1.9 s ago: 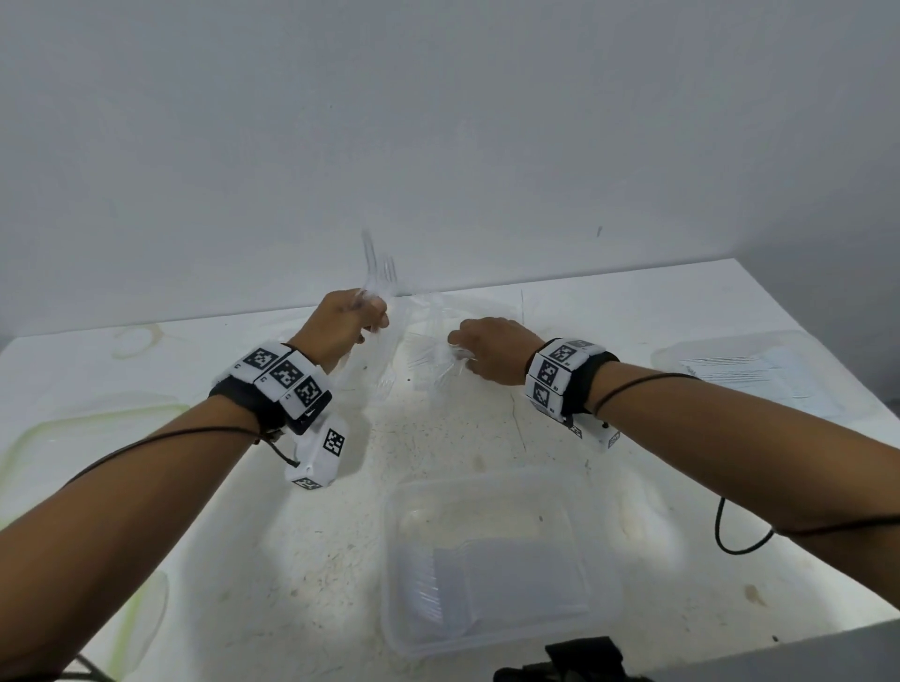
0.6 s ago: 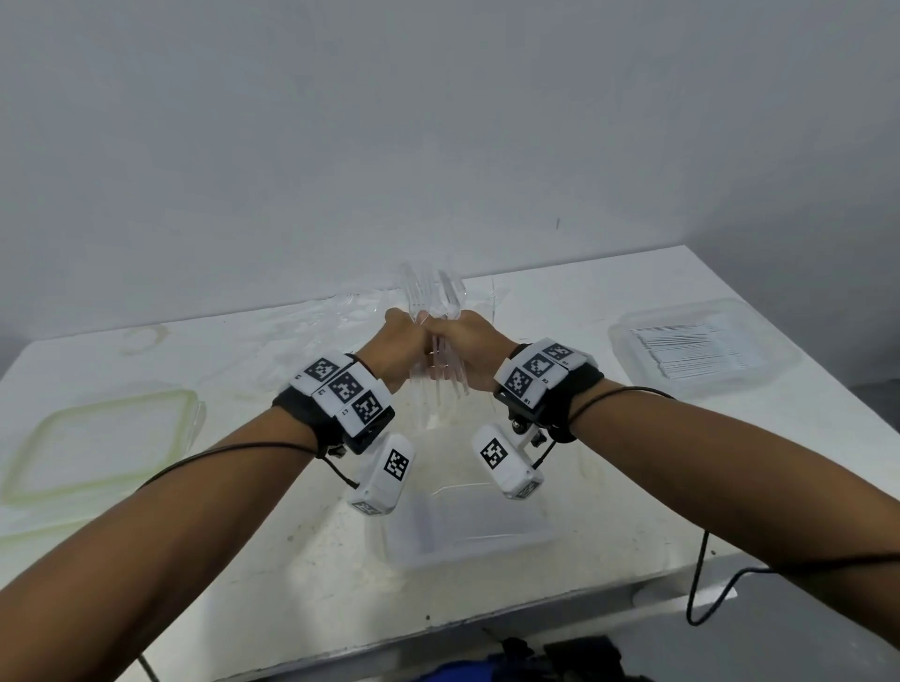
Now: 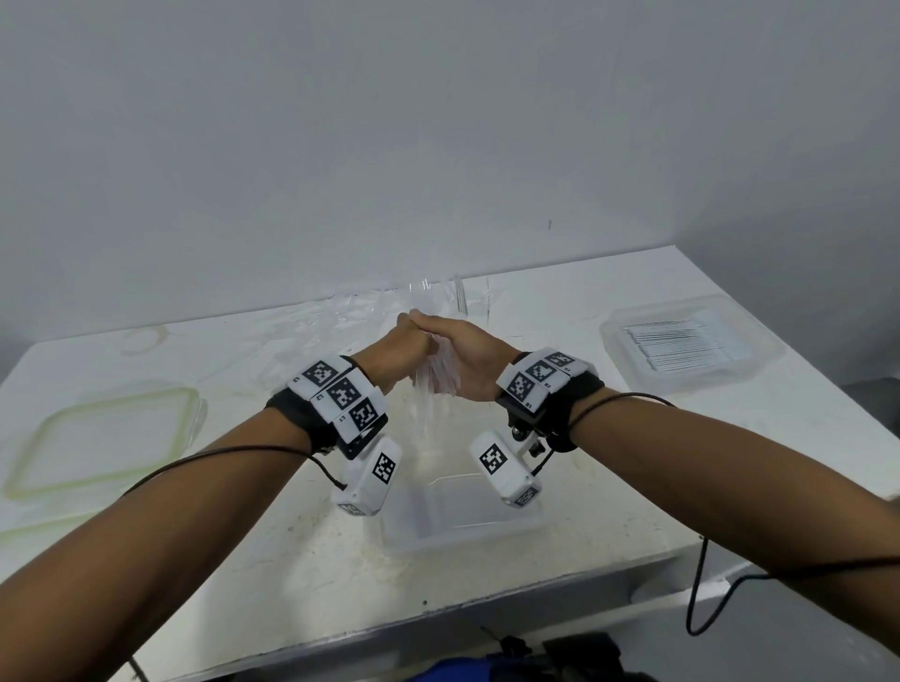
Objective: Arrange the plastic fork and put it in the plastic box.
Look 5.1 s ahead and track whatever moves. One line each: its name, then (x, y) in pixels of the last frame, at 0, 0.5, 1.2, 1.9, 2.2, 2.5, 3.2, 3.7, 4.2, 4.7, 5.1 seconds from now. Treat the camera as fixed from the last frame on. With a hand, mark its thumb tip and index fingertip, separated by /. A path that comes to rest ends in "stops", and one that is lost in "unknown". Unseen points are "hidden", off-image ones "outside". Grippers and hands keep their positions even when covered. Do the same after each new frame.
bunch of clear plastic forks: (437, 345) (439, 336) (440, 333) (436, 334) (436, 331) (432, 330) (431, 325) (430, 334) (424, 339) (418, 337) (410, 338)
left hand: (428, 343)/(434, 336) (433, 290)/(412, 298) (408, 319)/(420, 334) (416, 286)/(412, 289) (392, 290)/(399, 292) (395, 306)/(400, 304) (402, 290)/(413, 289) (412, 300)/(415, 296) (398, 310)/(405, 300) (419, 308)/(425, 294) (419, 293)/(417, 297)
right hand: (417, 318)/(408, 337) (404, 344)/(410, 344) (410, 335)/(412, 333) (409, 328)/(406, 346) (415, 321)/(398, 335) (417, 326)/(402, 330) (418, 318)/(416, 337) (403, 312)/(400, 343) (416, 326)/(403, 347) (414, 316)/(404, 358) (427, 322)/(437, 332)

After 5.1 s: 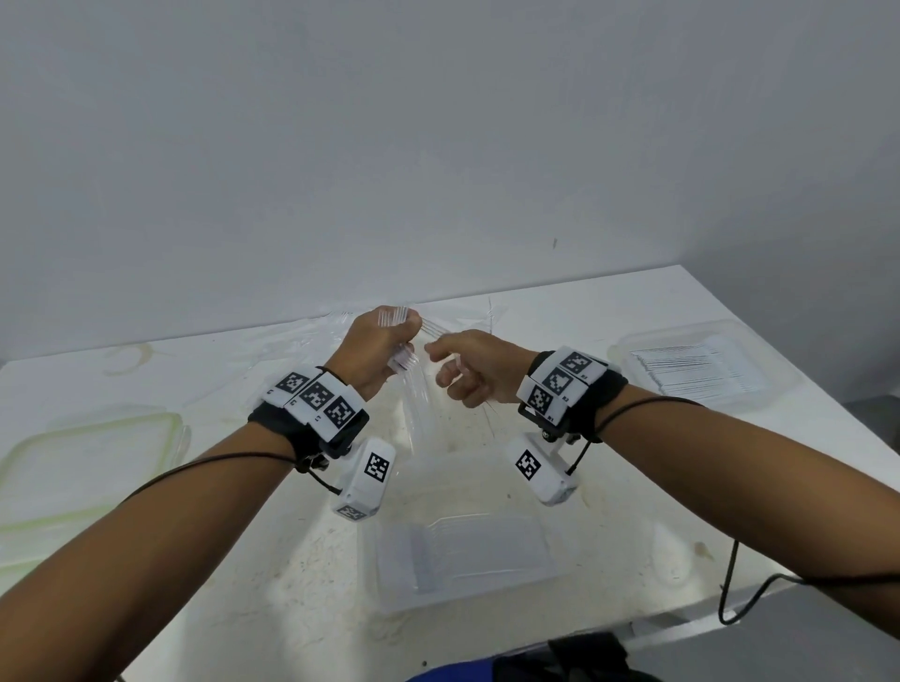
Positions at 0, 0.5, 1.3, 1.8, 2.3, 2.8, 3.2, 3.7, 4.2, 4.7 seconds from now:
bunch of clear plastic forks: (411, 366) (413, 362) (412, 365) (418, 363) (432, 370) (435, 369) (432, 370) (432, 378) (433, 396) (446, 452)
left hand: (421, 318)/(418, 322) (427, 307)/(429, 320) (405, 317)/(402, 308) (423, 312)/(415, 312) (430, 313)/(432, 322) (417, 326)/(438, 341) (406, 338)/(428, 346) (419, 324)/(432, 338) (429, 337)/(426, 318) (407, 391)/(407, 379)
right hand: (429, 349)/(439, 360) (426, 325)/(436, 346) (411, 336)/(416, 360) (422, 351)/(421, 354) (409, 382)/(412, 392) (414, 377)/(402, 381) (412, 378)/(406, 379) (407, 389)/(408, 384) (415, 409)/(412, 416) (441, 471)/(443, 481)

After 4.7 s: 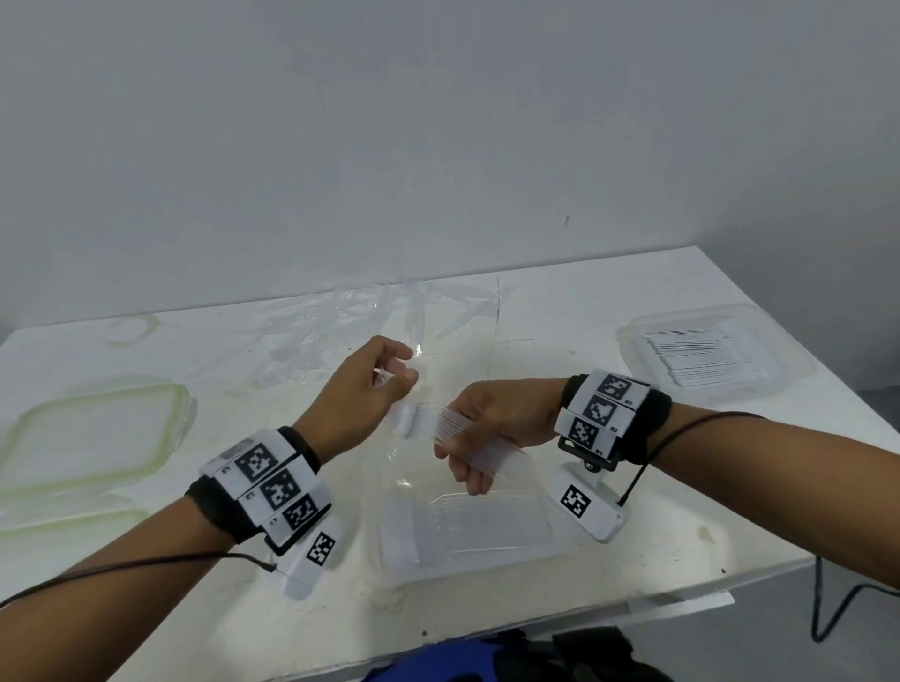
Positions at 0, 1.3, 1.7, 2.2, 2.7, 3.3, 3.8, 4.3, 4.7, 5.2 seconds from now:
bunch of clear plastic forks: (450, 430) (454, 492) (458, 502) (460, 496) (455, 497) (451, 511) (453, 502) hidden hidden hidden
left hand: (412, 368)/(412, 356) (425, 479)/(424, 464) (414, 492)/(429, 470) (403, 509)/(418, 473) (448, 532)/(438, 473) (436, 524)/(430, 519) (448, 525)/(439, 542) (351, 352)/(366, 351) (342, 323)/(375, 311) (351, 335)/(381, 327)
right hand: (445, 449)/(446, 459) (470, 476)/(479, 463) (521, 459)/(508, 474) (504, 483)/(498, 477) (481, 528)/(469, 473) (483, 541)/(459, 494) (480, 532)/(461, 500) (471, 336)/(469, 336) (447, 313)/(415, 303) (438, 337)/(418, 335)

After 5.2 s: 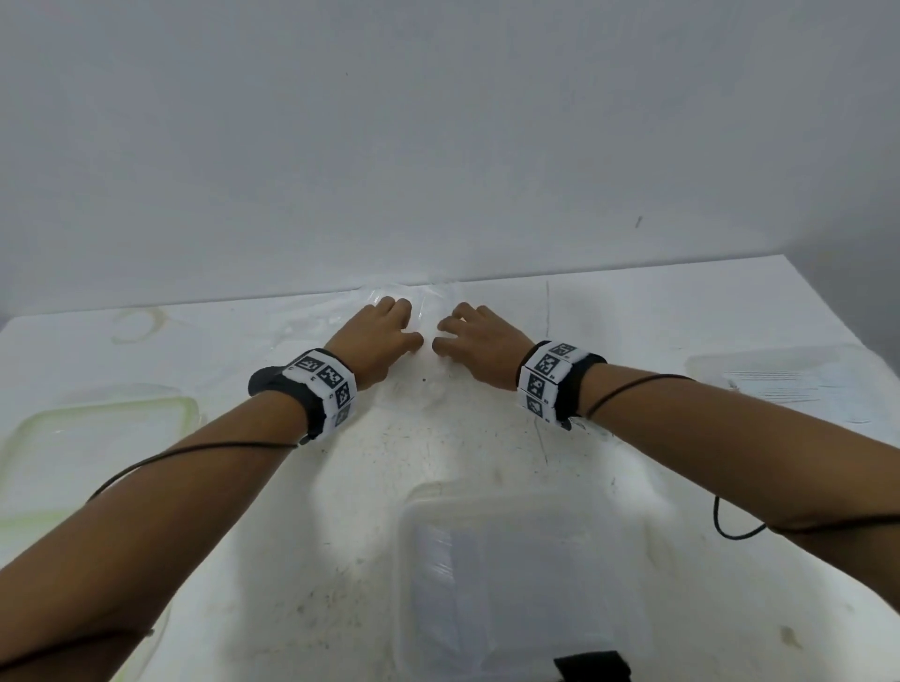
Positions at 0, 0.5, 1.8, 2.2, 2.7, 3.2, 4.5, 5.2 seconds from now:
bunch of clear plastic forks: hidden (479, 276) (506, 314) (557, 273) (543, 284) (526, 294) (436, 355) (514, 315)
left hand: (380, 351)/(414, 342) (391, 339)/(397, 345) (436, 377)/(418, 371) (403, 359)/(403, 337) (314, 354)/(320, 361) (297, 383)/(277, 357) (316, 363)/(319, 368) (429, 415)/(391, 355)
right hand: (478, 357)/(455, 354) (519, 301)/(504, 303) (517, 335)/(522, 332) (562, 302)/(552, 298) (539, 310)/(545, 317) (518, 322)/(539, 332) (459, 366)/(467, 359) (523, 337)/(532, 346)

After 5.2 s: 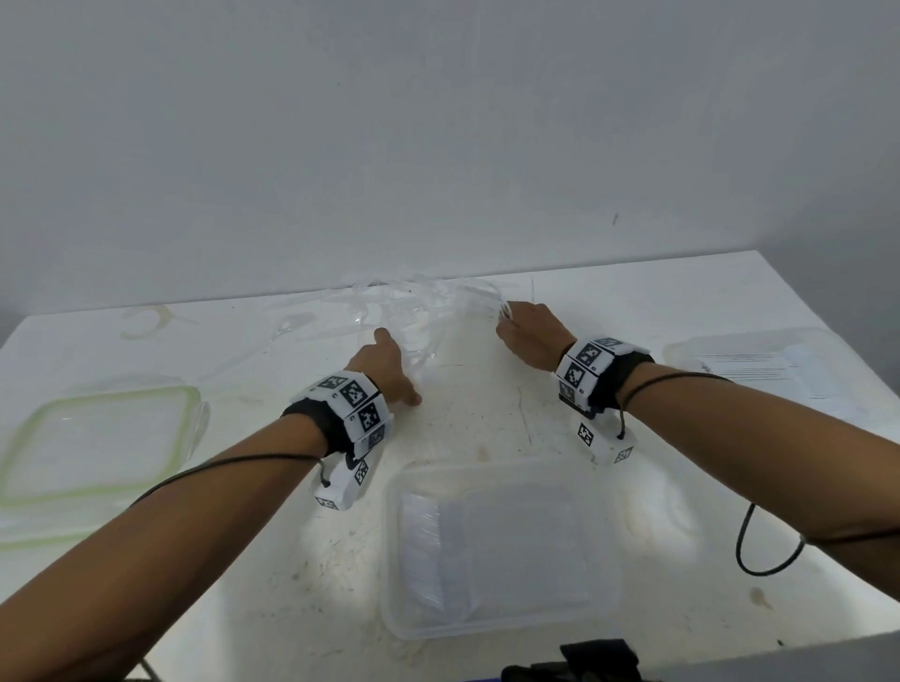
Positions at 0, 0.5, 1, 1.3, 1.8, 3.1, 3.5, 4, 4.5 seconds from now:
bunch of clear plastic forks: (498, 305) (426, 332) (417, 339) (421, 276) (444, 313) (472, 344) (474, 368) (462, 391) (466, 389)
left hand: (419, 400)/(383, 345) (340, 352)/(341, 365) (332, 331)/(330, 342) (358, 306)/(348, 311) (417, 318)/(430, 313) (454, 282)/(463, 275) (469, 297)/(463, 301) (473, 315)/(464, 298) (420, 282)/(437, 280)
right hand: (506, 325)/(515, 333) (449, 342)/(432, 331) (428, 347)/(430, 338) (412, 296)/(434, 304) (432, 304)/(431, 319) (436, 336)/(429, 350) (438, 373)/(438, 390) (431, 394)/(440, 419) (438, 396)/(446, 418)

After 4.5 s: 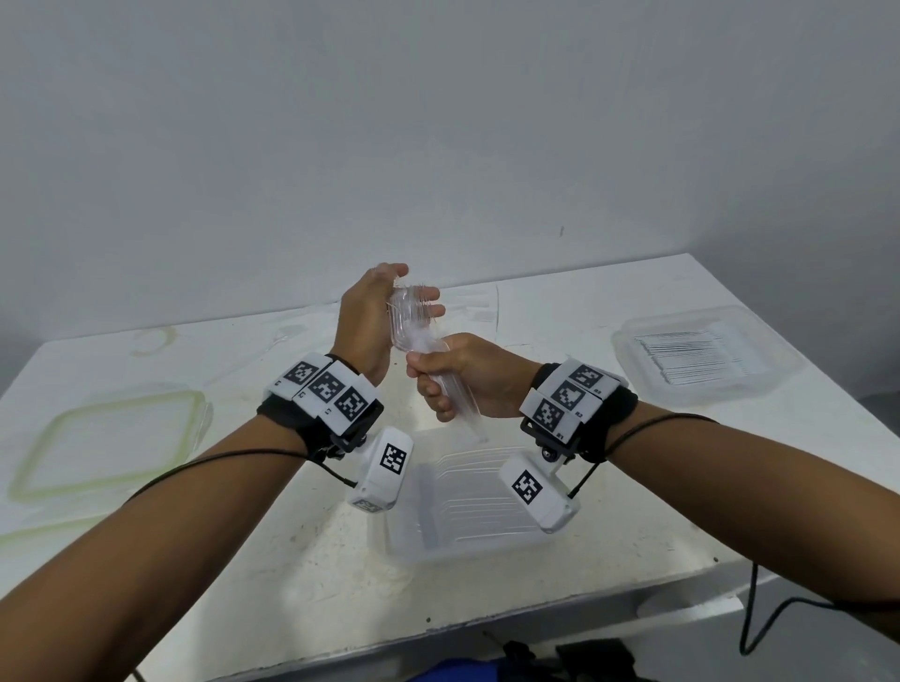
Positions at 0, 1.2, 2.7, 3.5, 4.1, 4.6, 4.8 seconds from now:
bunch of clear plastic forks: (432, 354) (428, 329) (428, 354) (422, 344) (420, 352) (419, 349) (413, 339)
left hand: (390, 270)/(405, 271) (439, 289)/(442, 297) (431, 303)/(429, 316) (426, 293)/(430, 302) (418, 287)/(419, 306) (419, 284)/(417, 284) (413, 275)/(415, 275)
right hand: (408, 359)/(415, 374) (393, 342)/(408, 349) (400, 349)/(396, 357) (401, 333)/(398, 351) (397, 343)/(386, 348) (398, 360)/(394, 358) (396, 360)/(399, 360)

